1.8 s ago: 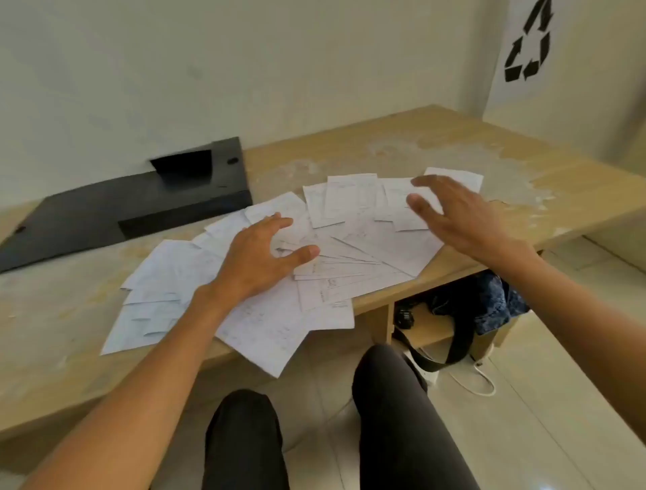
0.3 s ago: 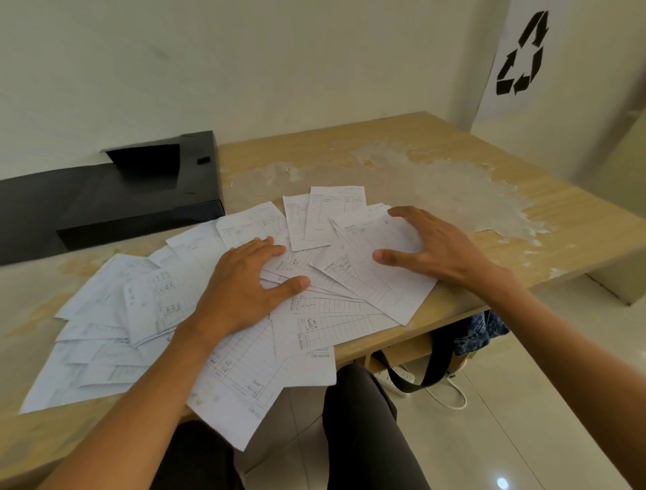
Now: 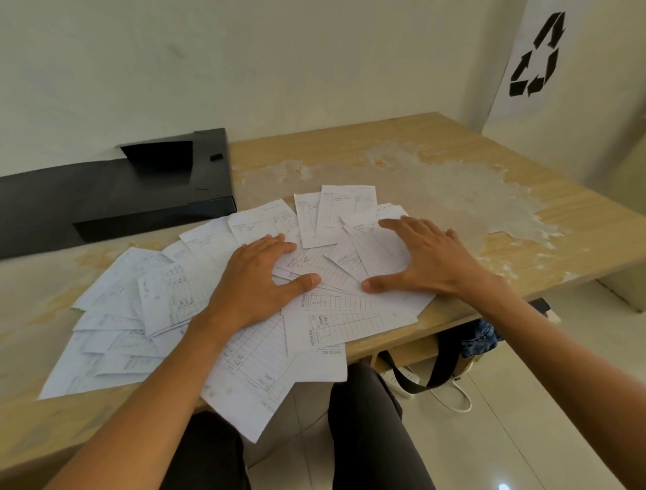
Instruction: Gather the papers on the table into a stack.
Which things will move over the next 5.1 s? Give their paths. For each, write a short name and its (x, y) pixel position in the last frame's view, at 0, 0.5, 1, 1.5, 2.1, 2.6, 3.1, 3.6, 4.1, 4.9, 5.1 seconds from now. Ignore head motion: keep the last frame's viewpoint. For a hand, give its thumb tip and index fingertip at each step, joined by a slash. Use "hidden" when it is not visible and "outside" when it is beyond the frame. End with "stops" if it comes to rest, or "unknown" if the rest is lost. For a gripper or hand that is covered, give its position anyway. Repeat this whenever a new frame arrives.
pile of white paper receipts: (283, 293) (278, 290) (274, 291) (264, 293) (261, 300) (262, 296) (255, 297) (255, 297) (255, 297) (248, 302) (248, 303)
left hand: (317, 277)/(296, 240) (318, 277)/(297, 241) (318, 276)/(297, 241) (317, 276)/(297, 241) (317, 276)/(295, 237) (307, 254)/(286, 224) (303, 256)/(274, 218) (314, 331)/(273, 243) (311, 323)/(270, 244) (305, 376)/(261, 272) (301, 415)/(260, 293)
right hand: (366, 286)/(380, 219) (367, 255)/(383, 213) (343, 236)/(369, 202) (324, 226)/(359, 191) (314, 230)/(328, 193) (315, 232)/(328, 194) (318, 254)/(323, 208) (323, 259)/(324, 213) (321, 265)/(317, 221) (322, 301)/(310, 235) (322, 298)/(309, 236)

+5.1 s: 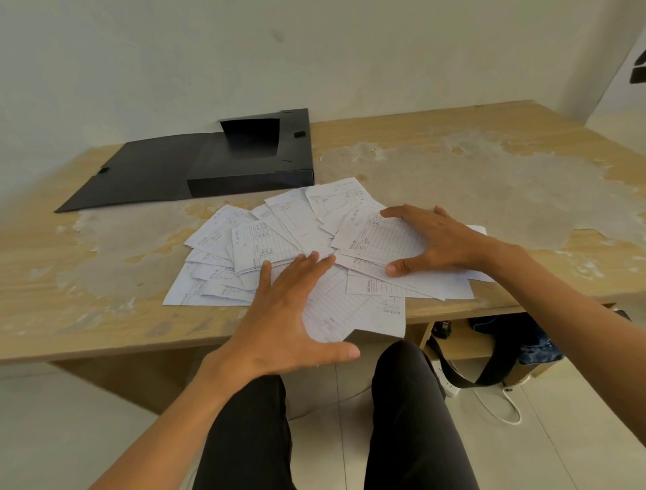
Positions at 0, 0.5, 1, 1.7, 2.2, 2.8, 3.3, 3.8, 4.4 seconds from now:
pile of white paper receipts: (323, 258) (322, 257) (322, 255) (324, 254) (316, 251) (310, 252) (307, 254) stops
left hand: (362, 355)/(336, 250) (329, 310)/(322, 252) (386, 346)/(361, 262) (332, 323)/(340, 321) (298, 309)/(296, 299) (261, 296)/(268, 276) (273, 275)/(213, 227) (276, 271)/(239, 222) (276, 272)/(246, 228)
right hand: (387, 266)/(380, 211) (383, 265)/(380, 213) (381, 265)/(378, 213) (377, 267)/(376, 213) (369, 267)/(370, 214) (344, 223)/(364, 191) (324, 236)/(341, 195) (311, 237)/(328, 194) (300, 235)/(310, 192)

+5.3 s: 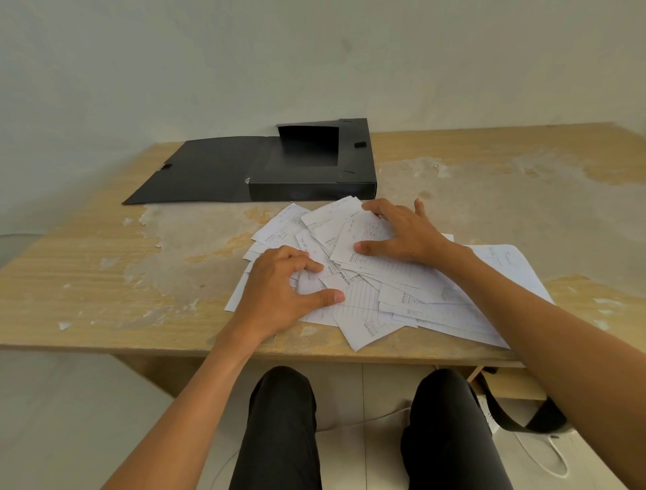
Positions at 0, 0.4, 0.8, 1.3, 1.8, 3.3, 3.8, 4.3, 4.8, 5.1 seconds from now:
pile of white paper receipts: (368, 273) (368, 275) (374, 279) (368, 274) (361, 267) (375, 262) (374, 256) (373, 255) (371, 261) (385, 264)
left hand: (342, 292)/(323, 265) (343, 291)/(319, 268) (346, 293)/(319, 247) (383, 356)/(347, 253) (336, 306)/(254, 235) (333, 255)/(317, 237) (349, 243)/(327, 226) (356, 249)/(332, 231) (353, 249)/(331, 234) (349, 253)/(333, 237)
right hand: (354, 239)/(363, 203) (347, 243)/(349, 209) (433, 314)/(407, 236) (408, 306)/(401, 247) (378, 285)/(382, 227) (374, 280)/(381, 230) (354, 262)/(375, 221) (367, 208)/(365, 195) (365, 205)/(356, 195) (398, 236)/(393, 198)

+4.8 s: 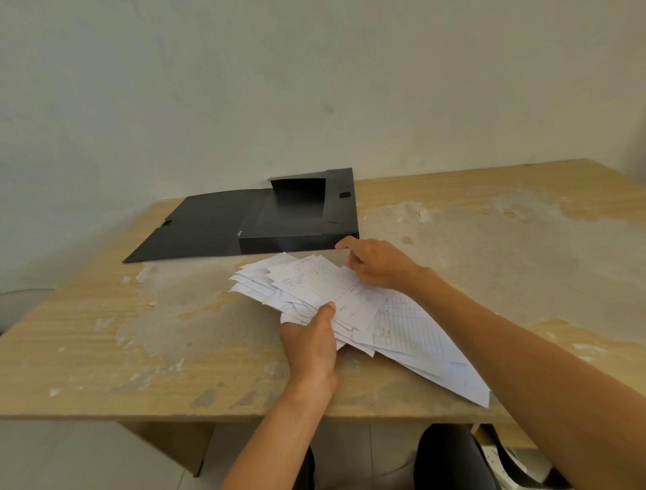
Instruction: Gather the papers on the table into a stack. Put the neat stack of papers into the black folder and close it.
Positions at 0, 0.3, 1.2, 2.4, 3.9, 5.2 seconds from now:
pile of white paper receipts: (353, 311) (365, 315) (369, 305) (334, 162) (365, 208) (360, 226)
left hand: (332, 303)/(312, 288) (329, 306)/(315, 290) (339, 299)/(322, 286) (327, 201)/(311, 156) (363, 235)/(354, 200) (363, 236)/(345, 202)
right hand: (347, 256)/(339, 245) (373, 288)/(371, 249) (389, 314)/(397, 273) (362, 208)/(365, 189) (392, 235)/(400, 200) (320, 141)/(322, 67)

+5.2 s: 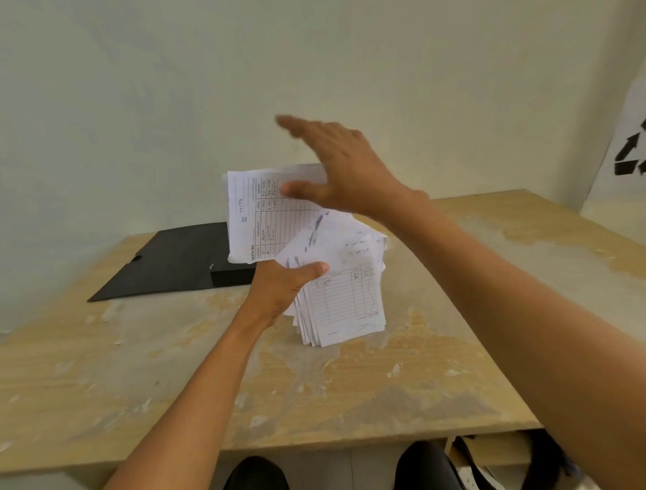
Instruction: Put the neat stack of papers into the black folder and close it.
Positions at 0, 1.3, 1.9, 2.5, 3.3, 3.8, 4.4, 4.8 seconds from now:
pile of white paper receipts: (321, 258) (338, 277) (336, 279) (334, 283) (331, 292) (334, 295) stops
left hand: (325, 267)/(309, 236) (333, 279)/(323, 248) (316, 270)/(320, 253) (324, 275)/(321, 255) (328, 294)/(320, 265) (327, 289)/(319, 266) (329, 289)/(325, 266) (335, 293)/(329, 271)
right hand: (280, 185)/(280, 124) (390, 231)/(368, 239) (361, 260)/(371, 240) (357, 260)/(355, 228) (340, 283)/(358, 243) (372, 267)/(372, 255) (370, 225)/(364, 235) (365, 254)/(359, 243)

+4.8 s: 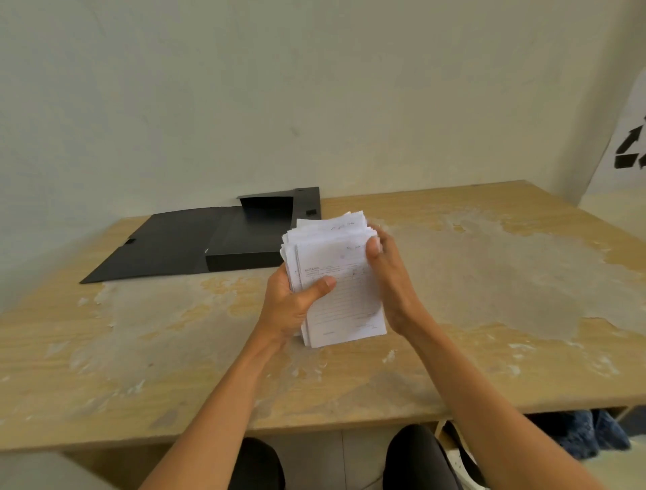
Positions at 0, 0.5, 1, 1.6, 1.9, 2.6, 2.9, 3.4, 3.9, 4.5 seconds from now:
pile of white paper receipts: (335, 281) (333, 287) (335, 292) (330, 285) (330, 281) (309, 257) (304, 291) (304, 291) (276, 266) (262, 256)
left hand: (333, 279)/(327, 257) (333, 277)/(322, 257) (332, 281)/(321, 259) (330, 274)/(307, 244) (326, 276)/(310, 251) (285, 252)/(285, 240) (286, 287)/(275, 274) (294, 295)/(281, 276) (278, 240)/(274, 226) (259, 233)/(261, 229)
right hand: (364, 239)/(358, 230) (341, 277)/(347, 257) (334, 295)/(332, 274) (338, 283)/(340, 257) (334, 293)/(333, 269) (330, 254)/(325, 241) (332, 285)/(331, 264) (325, 289)/(324, 267) (285, 251)/(295, 205) (270, 247)/(270, 230)

